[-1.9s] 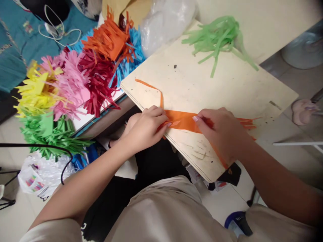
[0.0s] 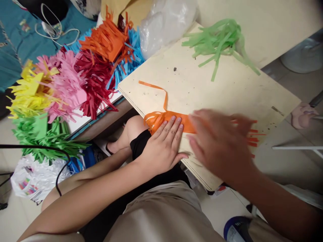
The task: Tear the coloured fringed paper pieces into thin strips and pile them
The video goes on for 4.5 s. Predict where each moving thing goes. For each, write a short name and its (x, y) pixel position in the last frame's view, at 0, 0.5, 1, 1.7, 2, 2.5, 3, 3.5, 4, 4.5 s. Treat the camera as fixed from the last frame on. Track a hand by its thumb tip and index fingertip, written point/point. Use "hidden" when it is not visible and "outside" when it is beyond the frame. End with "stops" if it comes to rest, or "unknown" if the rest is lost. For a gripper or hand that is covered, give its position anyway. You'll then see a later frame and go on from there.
orange fringed paper piece: (185, 124) (179, 134) (179, 130) (178, 129) (180, 131) (178, 132) (183, 133) stops
left hand: (189, 158)/(185, 125) (168, 144)/(173, 140) (165, 129)/(165, 129) (158, 127)/(164, 125) (141, 126)/(146, 123) (157, 129)/(164, 125) (168, 150)/(181, 133) (165, 147)/(179, 131) stops
right hand: (192, 132)/(190, 119) (188, 147)/(182, 140) (194, 131)/(195, 139) (197, 129)/(199, 136) (196, 130)/(199, 138) (197, 130)/(199, 137) (196, 131)/(197, 137) (198, 130)/(198, 137) (199, 131)/(197, 137) (203, 131)/(202, 135)

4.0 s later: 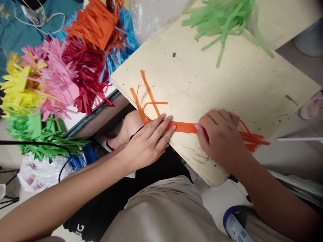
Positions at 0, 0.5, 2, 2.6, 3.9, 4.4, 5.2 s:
orange fringed paper piece: (184, 127) (186, 127) (178, 128) (179, 128) (177, 128) (176, 128) (179, 126)
left hand: (165, 142)/(179, 125) (164, 142)/(179, 125) (161, 127)/(162, 131) (161, 126)/(161, 131) (160, 128)/(162, 131) (158, 126)/(160, 130) (160, 123)/(166, 125)
right hand: (202, 125)/(200, 132) (206, 125)/(206, 129) (198, 124)/(202, 133) (199, 120)/(201, 130) (195, 127)/(196, 136) (196, 124)/(199, 131) (199, 127)/(198, 130)

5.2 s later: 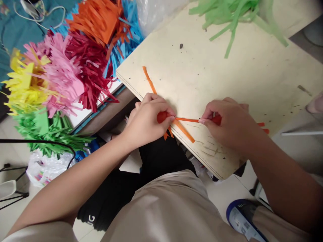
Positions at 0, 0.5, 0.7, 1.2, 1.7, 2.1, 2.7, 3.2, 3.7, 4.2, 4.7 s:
orange fringed paper piece: (187, 120) (184, 119) (193, 120) (184, 119) (197, 121) (195, 121) (190, 120) (184, 120) (183, 121) stops
left hand: (168, 118)/(174, 119) (142, 121)/(151, 116) (179, 133)/(189, 126) (120, 114)/(123, 111) (202, 156)/(201, 124) (196, 153)/(195, 122) (196, 153)/(194, 120) (169, 130)/(181, 116) (173, 121)/(170, 122) (172, 117)/(169, 122) (169, 115)/(177, 114)
right hand: (207, 121)/(206, 123) (205, 119)/(208, 123) (206, 118)/(207, 122) (206, 120)/(207, 123) (207, 119)/(207, 123) (207, 120)/(206, 124) (199, 132)/(188, 124) (195, 138)/(185, 118) (197, 130)/(189, 126) (194, 135)/(188, 119) (192, 135)/(187, 122)

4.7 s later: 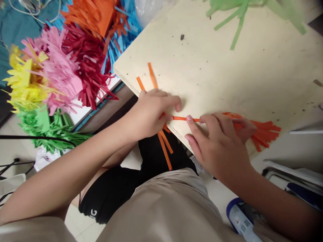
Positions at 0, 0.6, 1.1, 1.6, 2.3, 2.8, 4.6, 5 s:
orange fringed paper piece: (182, 118) (187, 119) (188, 119) (186, 128) (116, 173) (99, 168) (109, 144) (109, 150)
left hand: (169, 114)/(177, 112) (169, 125)/(176, 119) (178, 116)/(175, 123) (175, 133)/(173, 135) (101, 192)/(111, 181) (80, 168)/(99, 146) (116, 142)/(118, 154) (106, 149)/(109, 142)
right hand: (193, 135)/(188, 120) (203, 133)/(195, 120) (206, 126)/(197, 123) (201, 135)/(198, 138) (123, 175)/(132, 168) (82, 160)/(105, 143) (88, 137)/(106, 122) (97, 151)/(114, 137)

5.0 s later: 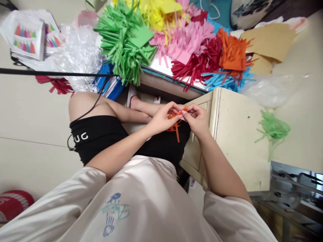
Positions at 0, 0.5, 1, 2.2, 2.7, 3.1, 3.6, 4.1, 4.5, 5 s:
orange fringed paper piece: (178, 118) (168, 128) (168, 125) (171, 123) (171, 124) (168, 128) (167, 133) (168, 133) (178, 123) (181, 120)
left hand: (189, 119)/(180, 113) (178, 116)/(175, 118) (179, 113)/(176, 114) (174, 118)/(173, 120) (174, 119)/(170, 121) (173, 123)/(168, 125) (174, 128)/(169, 129) (175, 126)/(170, 128) (185, 119)/(180, 121) (183, 114)/(180, 118)
right hand: (178, 111)/(185, 114) (180, 116)/(180, 114) (180, 118)/(183, 116) (177, 116)/(184, 115) (190, 108)/(190, 111) (280, 95)/(277, 97) (251, 105)/(251, 106) (253, 107)/(249, 108) (233, 102)/(227, 107) (198, 108)/(200, 106)

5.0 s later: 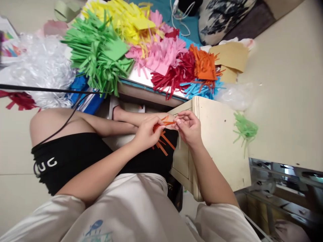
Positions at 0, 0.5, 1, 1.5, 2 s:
orange fringed paper piece: (163, 131) (157, 132) (154, 139) (151, 143) (151, 144)
left hand: (164, 126)/(162, 129) (159, 126)/(157, 128) (162, 130)/(162, 129) (161, 132)/(161, 132) (164, 130)/(163, 131)
right hand: (177, 120)/(179, 116) (167, 124)/(175, 115) (167, 124)/(173, 116) (160, 130)/(163, 123) (162, 129)/(167, 129)

